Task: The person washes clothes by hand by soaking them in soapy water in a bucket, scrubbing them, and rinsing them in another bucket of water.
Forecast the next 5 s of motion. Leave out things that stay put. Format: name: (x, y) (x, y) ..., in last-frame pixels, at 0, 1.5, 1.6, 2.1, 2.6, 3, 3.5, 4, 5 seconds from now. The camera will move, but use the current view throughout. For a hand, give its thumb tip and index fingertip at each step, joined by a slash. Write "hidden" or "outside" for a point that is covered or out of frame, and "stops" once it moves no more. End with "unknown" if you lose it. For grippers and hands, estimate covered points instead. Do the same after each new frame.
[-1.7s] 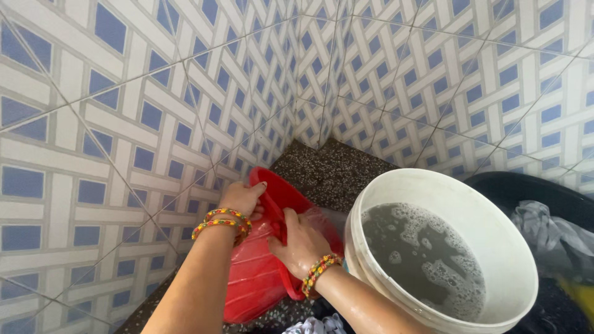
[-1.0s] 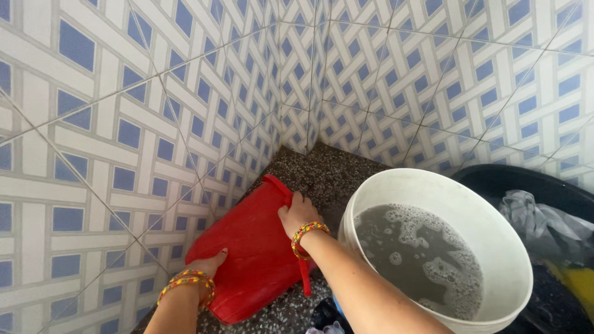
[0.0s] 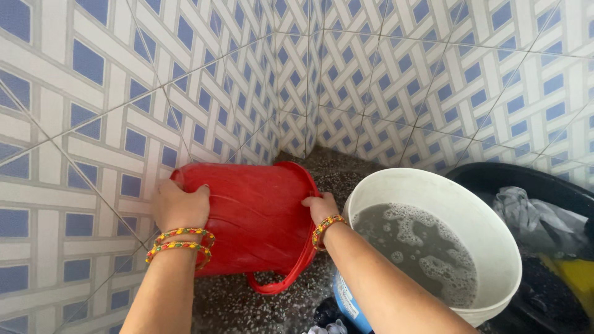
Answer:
red plastic bucket: (249, 221) (235, 193) stops
yellow and green shirt: (574, 276) (574, 276) (574, 276) (574, 276) (574, 276) (574, 276) (552, 252) outside (576, 264)
dark speckled garment: (543, 297) (543, 297) (543, 297) (543, 297) (492, 241) (469, 257) (559, 242) stops
left hand: (206, 187)/(179, 189) (320, 201)/(312, 190) (345, 200)/(338, 187) (461, 195)/(456, 186) (482, 199)/(479, 197) (464, 219)/(460, 217) (460, 221)/(453, 218) (451, 216)/(445, 217) (452, 223)/(446, 224)
right hand: (306, 199)/(312, 194) (454, 205)/(451, 195) (485, 204)/(484, 197) (492, 226)/(488, 226) (455, 284)/(449, 254) (436, 281)/(434, 269) (460, 259)/(458, 242) outside (475, 281)/(470, 269)

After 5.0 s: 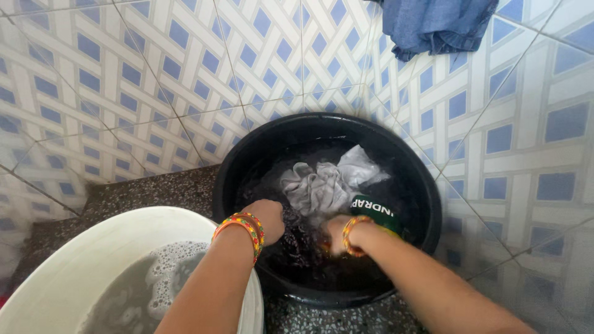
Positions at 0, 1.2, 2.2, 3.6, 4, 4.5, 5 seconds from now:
yellow and green shirt: (373, 218) (294, 214) (294, 224) (301, 198) (350, 179) (279, 217) (308, 275)
left hand: (273, 223)/(275, 223) (277, 152)/(287, 147) (275, 228)/(279, 219) (225, 171)/(277, 187) (323, 213)/(266, 151) (316, 196)/(315, 170) (331, 263)/(343, 236)
right hand: (339, 255)/(334, 240) (307, 187)/(303, 129) (309, 205)/(309, 199) (332, 186)/(332, 158) (377, 138)/(381, 107) (318, 171)/(298, 133) (326, 223)/(304, 199)

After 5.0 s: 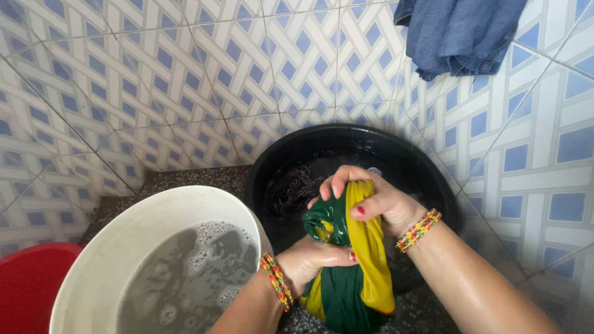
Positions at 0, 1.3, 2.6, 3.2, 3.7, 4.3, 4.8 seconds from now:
yellow and green shirt: (351, 250) (320, 251) (360, 182) (351, 200) (345, 208) (325, 203) (322, 198)
left hand: (356, 256)/(366, 236) (334, 220)/(288, 206) (336, 181)/(300, 174) (277, 204)/(290, 194) (388, 288)/(388, 269) (375, 312)/(374, 303) (355, 297)/(364, 278)
right hand: (360, 216)/(339, 195) (295, 202)/(309, 180) (329, 200)/(326, 185) (357, 181)/(342, 185) (342, 210)/(327, 208) (323, 238)/(318, 227) (317, 227)/(314, 203)

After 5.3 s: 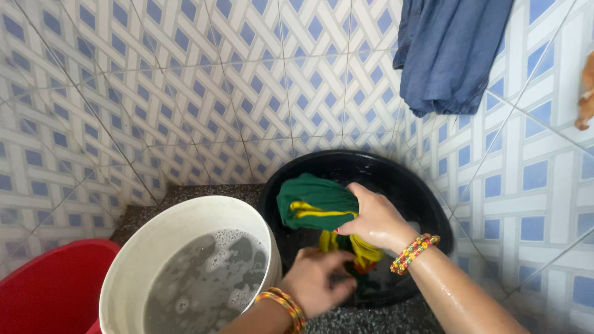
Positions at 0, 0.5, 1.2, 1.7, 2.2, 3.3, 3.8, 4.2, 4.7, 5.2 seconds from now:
yellow and green shirt: (325, 213) (324, 190) outside outside outside hidden hidden hidden hidden hidden
light grey garment: (372, 233) (372, 233) (372, 233) (372, 233) (372, 233) (349, 237) (346, 240) (341, 244) (364, 219) (328, 261)
left hand: (349, 305)/(365, 270) (318, 148)/(332, 138) outside outside (368, 35)/outside (314, 217)/(312, 203) (312, 242)/(314, 232) (321, 235)/(323, 209) (334, 227)/(330, 222) (324, 208)/(324, 212)
right hand: (340, 233)/(347, 195) (323, 178)/(346, 118) outside outside unknown

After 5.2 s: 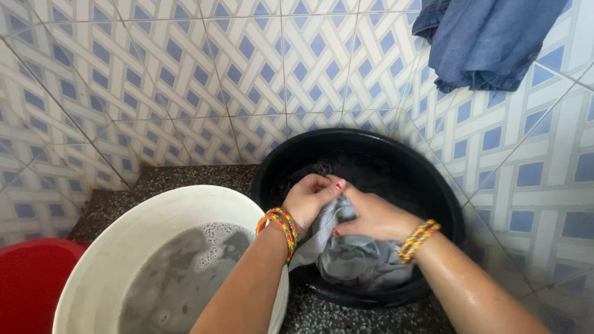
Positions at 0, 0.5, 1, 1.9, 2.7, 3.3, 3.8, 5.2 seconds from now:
light grey garment: (348, 246) (380, 246) (370, 224) (385, 233) (358, 213) (341, 220) (383, 184) (355, 247)
left hand: (344, 187)/(343, 191) (331, 213)/(319, 206) (340, 222)/(314, 189) (342, 243)/(333, 239) (352, 263)/(314, 199) (328, 168)/(335, 177) (303, 139)/(331, 180) (376, 229)/(385, 230)
right hand: (338, 232)/(334, 180) (348, 264)/(350, 257) (379, 158)/(375, 152) (350, 264)/(338, 249) (361, 138)/(373, 130) (395, 246)/(380, 222) (411, 168)/(406, 138) (381, 189)/(365, 168)

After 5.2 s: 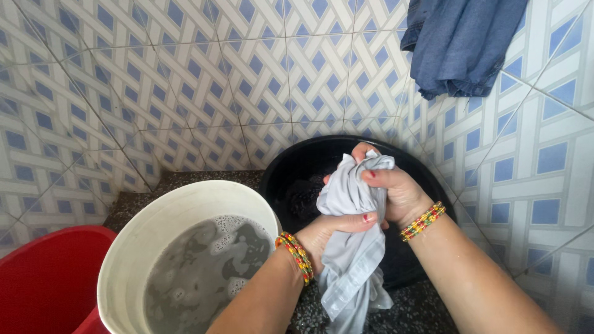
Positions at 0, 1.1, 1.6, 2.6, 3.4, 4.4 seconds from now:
light grey garment: (353, 232) (299, 196) (335, 193) (325, 187) (312, 190) hidden
left hand: (371, 214)/(380, 217) (313, 164)/(293, 160) (349, 178)/(355, 168) (294, 205)/(309, 204) (323, 210)/(330, 216) outside
right hand: (374, 178)/(361, 161) (328, 224)/(346, 174) (318, 228)/(319, 199) (320, 210)/(319, 200) (309, 191)/(330, 154) unknown

